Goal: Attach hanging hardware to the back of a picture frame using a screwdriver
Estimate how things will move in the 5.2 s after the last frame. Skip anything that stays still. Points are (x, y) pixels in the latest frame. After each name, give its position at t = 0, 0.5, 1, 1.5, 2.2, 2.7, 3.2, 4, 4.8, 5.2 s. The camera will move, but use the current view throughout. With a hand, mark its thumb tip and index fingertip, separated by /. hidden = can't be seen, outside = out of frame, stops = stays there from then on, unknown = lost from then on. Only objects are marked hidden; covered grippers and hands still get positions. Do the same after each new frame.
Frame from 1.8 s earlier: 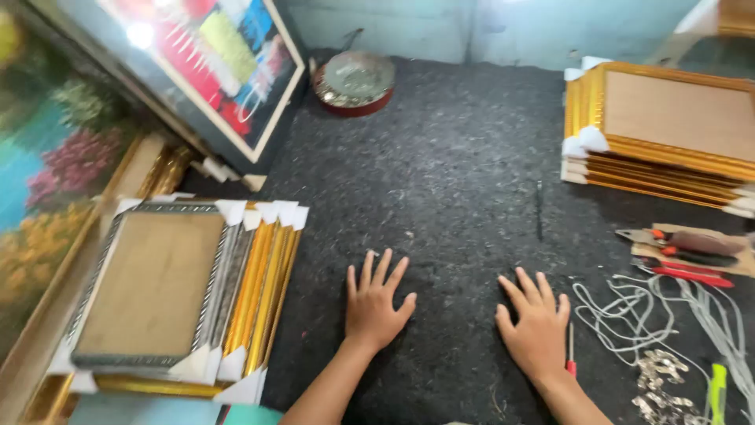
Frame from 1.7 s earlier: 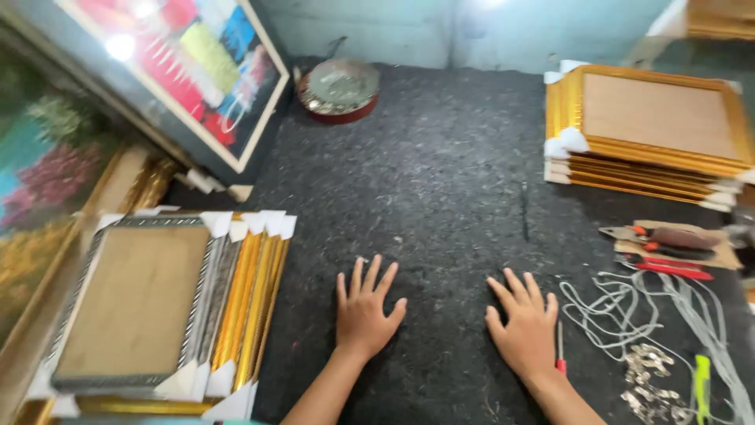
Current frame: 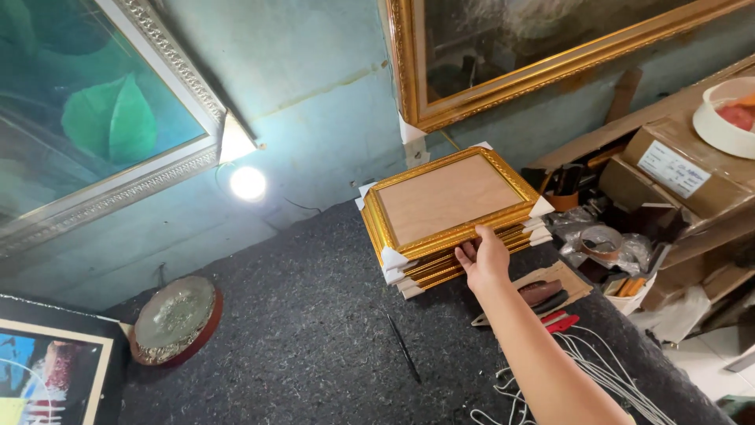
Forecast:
gold picture frame with white corner protectors: (451, 198) (473, 215) (483, 374) outside outside outside outside outside stops
right hand: (477, 226)/(483, 234) (507, 255)/(522, 263) (557, 420)/(543, 403) outside outside outside outside outside outside outside

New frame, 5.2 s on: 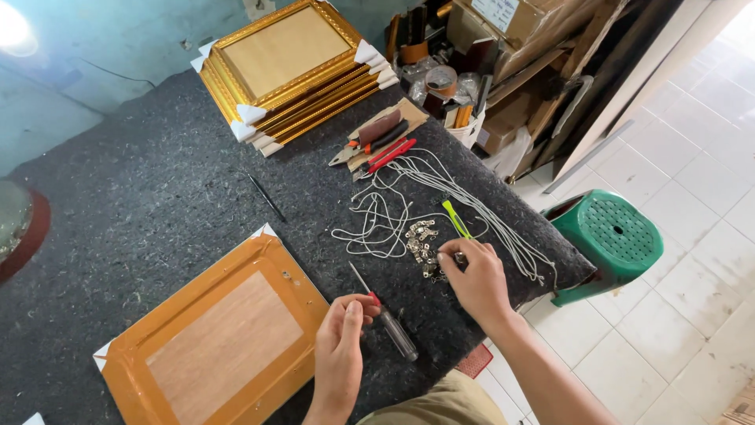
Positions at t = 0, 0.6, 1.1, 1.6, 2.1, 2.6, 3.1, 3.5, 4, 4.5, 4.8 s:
small metal hanger ring: (442, 255) (397, 301) (392, 296) (383, 296) (372, 295) (365, 301) (367, 300) (366, 301) hidden hidden hidden
left hand: (354, 303)/(378, 306) (396, 305)/(399, 314) (382, 297)/(391, 304) (373, 302)/(380, 297) (366, 306)/(367, 296) (362, 308)/(361, 300) (363, 310)/(364, 304) (359, 307)/(366, 308) (364, 301)/(373, 312) (367, 302)/(371, 313) (351, 302)/(359, 316)
right hand: (443, 257)/(441, 256) (405, 307)/(403, 309) (442, 244)/(442, 243) (436, 247)/(440, 248) (384, 293)/(379, 294) (385, 302)/(375, 303) (379, 303)/(375, 297) (376, 303)/(373, 300) (381, 300)/(385, 308) (378, 296)/(386, 306) (424, 251)/(418, 251)

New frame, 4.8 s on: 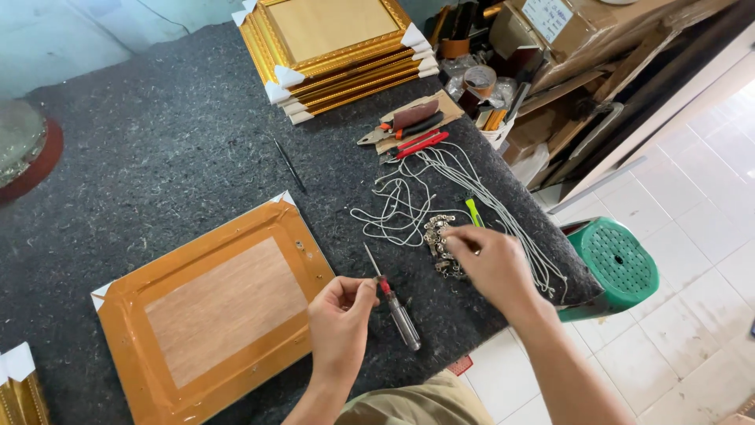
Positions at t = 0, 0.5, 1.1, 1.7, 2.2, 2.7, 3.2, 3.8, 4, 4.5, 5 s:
small metal hanger plate: hidden hidden hidden (435, 238) (387, 277) (384, 277) (383, 276) (385, 280) (385, 282) stops
right hand: (449, 242)/(441, 241) (457, 244)/(465, 246) (453, 238)/(455, 236) (437, 241)/(438, 244) (390, 284)/(388, 270) (390, 280)/(381, 273) (386, 283)/(380, 271) (389, 283)/(383, 275) (390, 287)/(383, 278) (387, 287)/(384, 280) (392, 287)/(396, 281)

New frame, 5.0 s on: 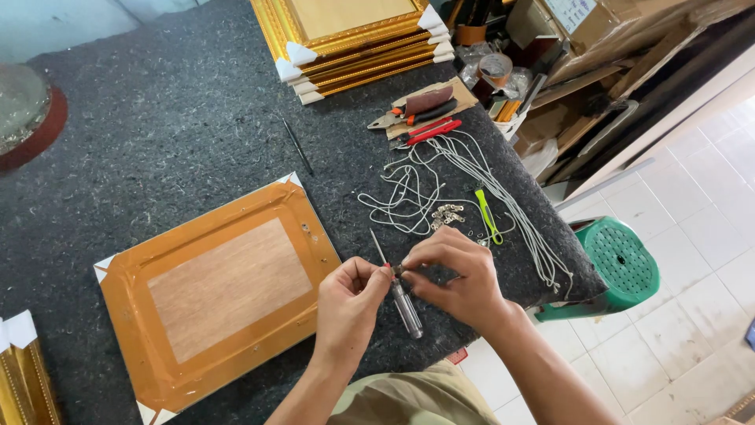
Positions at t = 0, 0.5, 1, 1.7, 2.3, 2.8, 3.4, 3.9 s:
left hand: (388, 266)/(376, 291) (389, 270)/(381, 291) (389, 270)/(375, 292) (394, 271)/(384, 290) (396, 270)/(390, 287) (387, 268)/(383, 286) (389, 268)/(395, 276) (387, 265)/(395, 275)
right hand: (401, 272)/(405, 266) (398, 272)/(402, 268) (396, 279)/(404, 271) (403, 278)/(405, 273) (405, 275)/(406, 270) (449, 237)/(448, 232) (477, 227)/(476, 226) (469, 231)/(468, 235)

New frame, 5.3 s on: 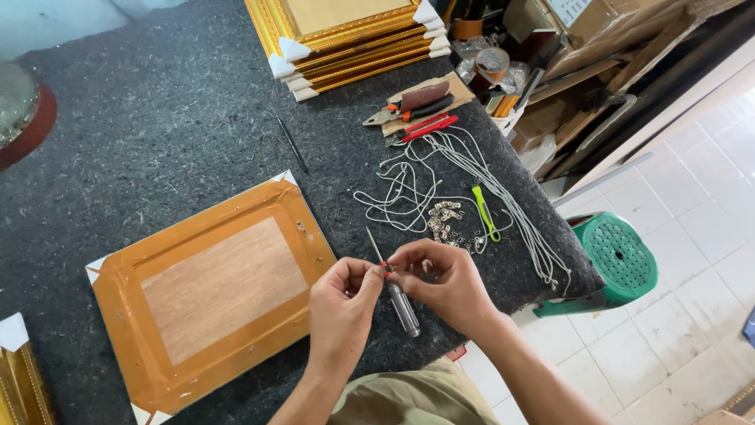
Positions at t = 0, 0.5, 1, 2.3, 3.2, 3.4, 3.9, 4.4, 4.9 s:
small metal hanger plate: hidden hidden hidden hidden (417, 240) (394, 253) (385, 265) stops
left hand: (381, 266)/(381, 283) (383, 268)/(382, 284) (380, 264)/(381, 279) (379, 267)/(384, 278) (363, 264)/(368, 276) (362, 264)/(364, 278) (368, 267)/(370, 275) stops
right hand: (393, 279)/(392, 267) (392, 279)/(388, 267) (402, 262)/(397, 243) (484, 235)/(482, 235) (416, 246)/(421, 242) (399, 258)/(397, 251) (385, 272)/(393, 262) (383, 270)/(387, 262) (385, 271)/(388, 267)

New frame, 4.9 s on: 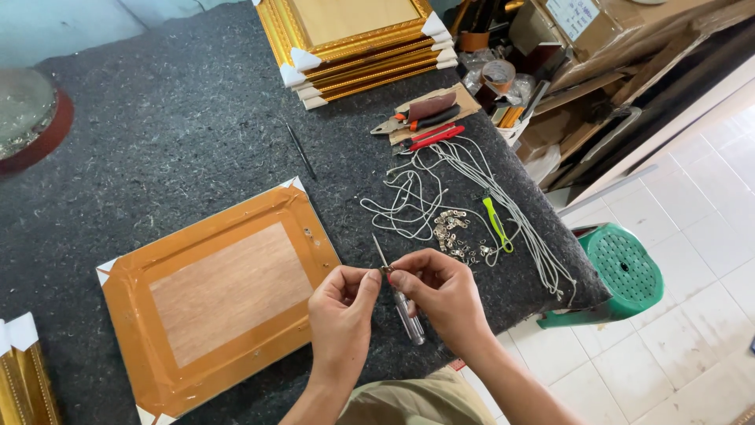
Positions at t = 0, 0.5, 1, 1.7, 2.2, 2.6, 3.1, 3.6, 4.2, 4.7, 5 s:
small metal hanger ring: (385, 270) (389, 272) (391, 272) (394, 273) (396, 273) (396, 274) (398, 273) (402, 276) (397, 276) (399, 276) (393, 271)
small metal hanger plate: (389, 270) (392, 272) (397, 272) (399, 275) (399, 274) (401, 275) (403, 274) (407, 274) (402, 274) (403, 280) (397, 276)
left hand: (376, 270)/(377, 283) (383, 273)/(383, 290) (383, 271)/(383, 290) (385, 271)/(385, 289) (390, 268)/(395, 283) (392, 271)/(392, 289) (396, 275)/(400, 277) (406, 290)/(402, 281) (394, 278)/(398, 286) (396, 279)/(400, 279) (389, 274)/(395, 275)
right hand: (391, 276)/(394, 272) (393, 280)/(403, 275) (391, 281)/(392, 271) (394, 281)/(403, 266) (395, 283)/(401, 255) (402, 280)/(414, 258) (405, 282)/(425, 266) (412, 281)/(438, 266) (405, 284)/(420, 271) (404, 271)/(417, 260) (400, 273)/(408, 265)

